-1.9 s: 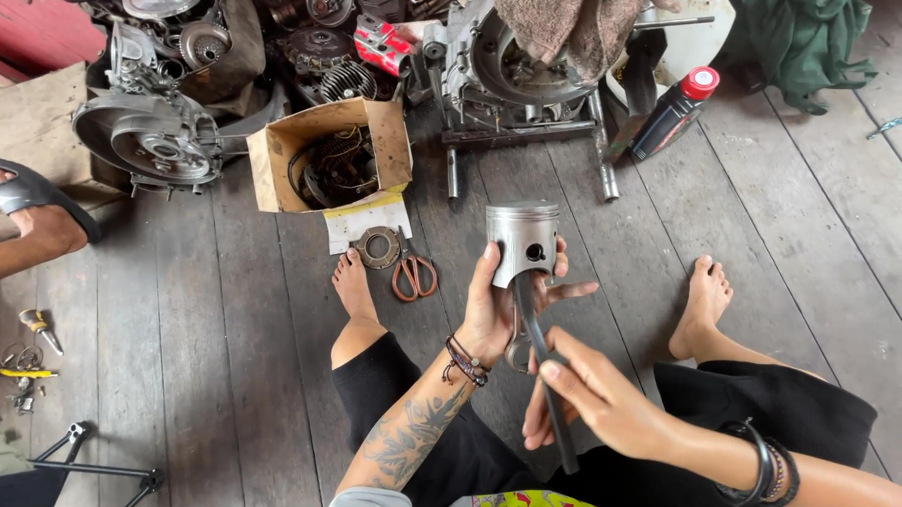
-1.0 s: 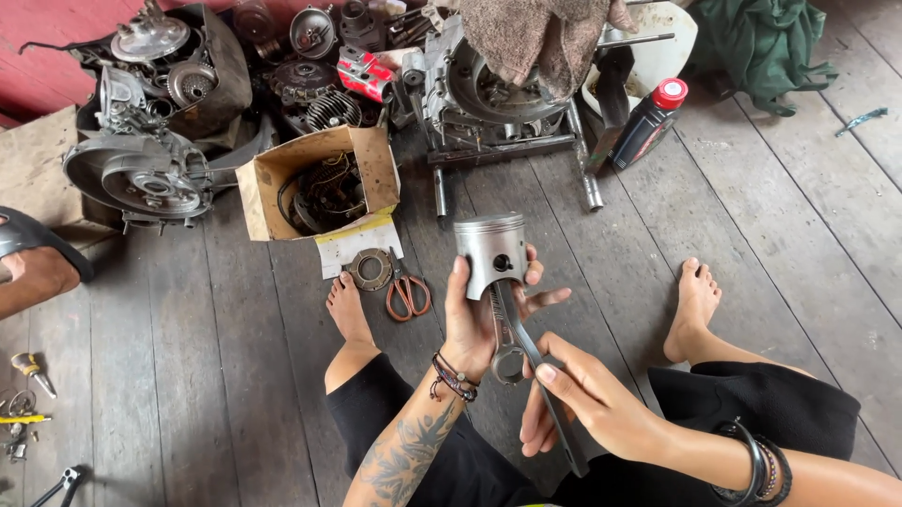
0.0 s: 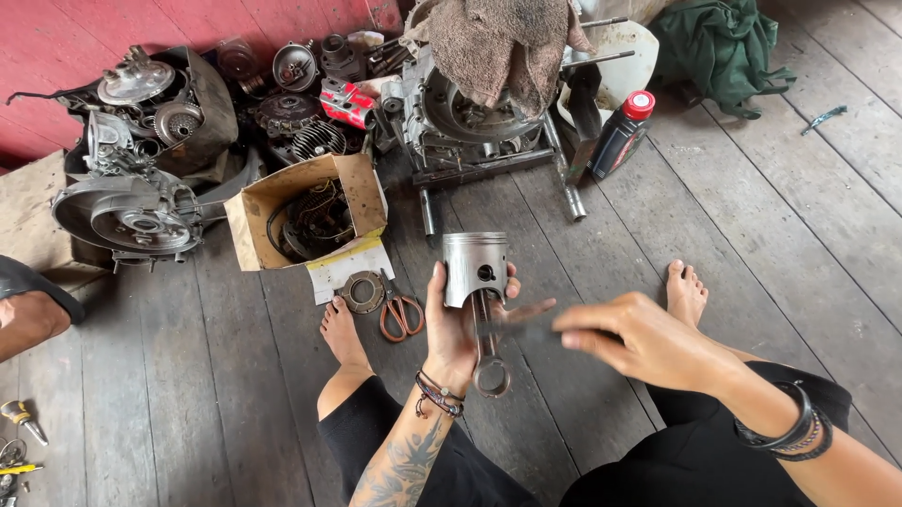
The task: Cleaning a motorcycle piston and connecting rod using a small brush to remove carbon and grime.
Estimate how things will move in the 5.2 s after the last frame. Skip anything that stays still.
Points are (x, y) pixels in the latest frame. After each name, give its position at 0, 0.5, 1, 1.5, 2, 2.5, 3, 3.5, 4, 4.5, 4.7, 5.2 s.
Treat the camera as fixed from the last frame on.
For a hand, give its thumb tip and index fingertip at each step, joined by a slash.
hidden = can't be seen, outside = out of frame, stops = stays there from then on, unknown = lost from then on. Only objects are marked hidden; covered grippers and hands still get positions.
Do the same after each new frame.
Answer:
small black-handled brush: (557, 327) (554, 365) (554, 365) (560, 319) (560, 326) (563, 342) (556, 360) (560, 374) (562, 349) (560, 322) (558, 322) (556, 362)
right hand: (578, 339)/(546, 338) (571, 362)/(542, 364) (567, 364)/(547, 365) (580, 325)/(575, 310) (572, 339)/(580, 339) (579, 354)/(578, 354) (577, 362)/(571, 364) (572, 375)/(584, 376) (575, 361)/(582, 361) (568, 335)/(588, 335) (568, 336)/(574, 341) (573, 372)/(589, 369)

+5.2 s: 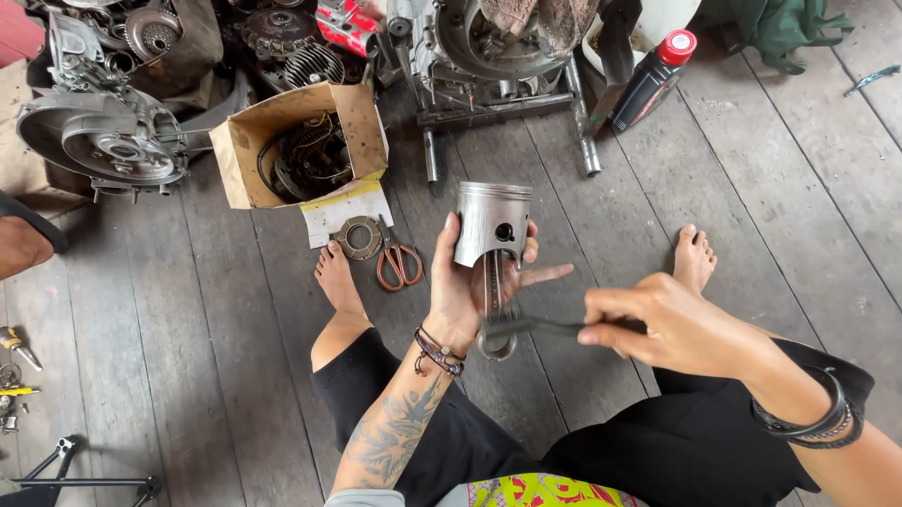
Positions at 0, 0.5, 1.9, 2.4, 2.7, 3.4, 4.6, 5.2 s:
silver piston with connecting rod: (492, 241) (467, 236) (472, 237) (458, 236) (467, 242) (470, 243) (443, 221) (456, 226)
small black-handled brush: (569, 330) (571, 334) (566, 334) (542, 351) (540, 340) (541, 343) (555, 319) (567, 307)
left hand: (450, 216)/(520, 202) (423, 216)/(495, 195) (433, 223)/(491, 203) (418, 225)/(473, 187) (432, 233)/(485, 194) (436, 239)/(486, 195) (401, 213)/(447, 188) (418, 215)/(472, 178)
right hand: (587, 341)/(604, 338) (590, 349)/(616, 354) (573, 334)/(579, 354) (544, 355)/(557, 377) (538, 341)/(546, 361) (539, 345)/(547, 365) (568, 317)/(564, 349) (585, 324)/(578, 315)

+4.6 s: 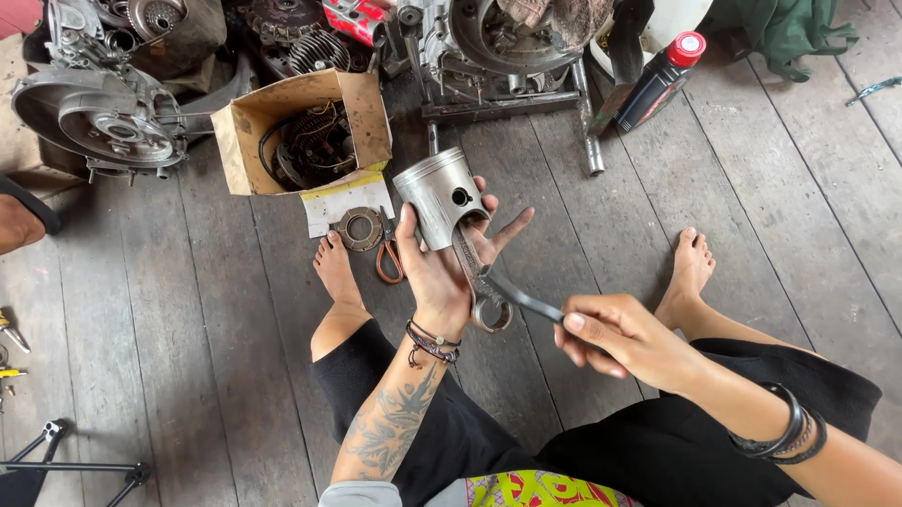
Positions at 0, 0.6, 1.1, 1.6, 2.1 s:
silver piston with connecting rod: (448, 213) (462, 218) (447, 213) (468, 208) (504, 219)
small black-handled brush: (558, 315) (571, 303) (580, 292) (574, 322) (554, 351)
left hand: (406, 203)/(453, 179) (424, 206)/(480, 170) (408, 203)/(460, 169) (425, 199)/(489, 181) (463, 207)/(518, 196)
right hand: (572, 313)/(566, 346) (589, 321)/(581, 312) (598, 300)/(601, 295) (565, 354)/(566, 312) (560, 320)/(553, 305)

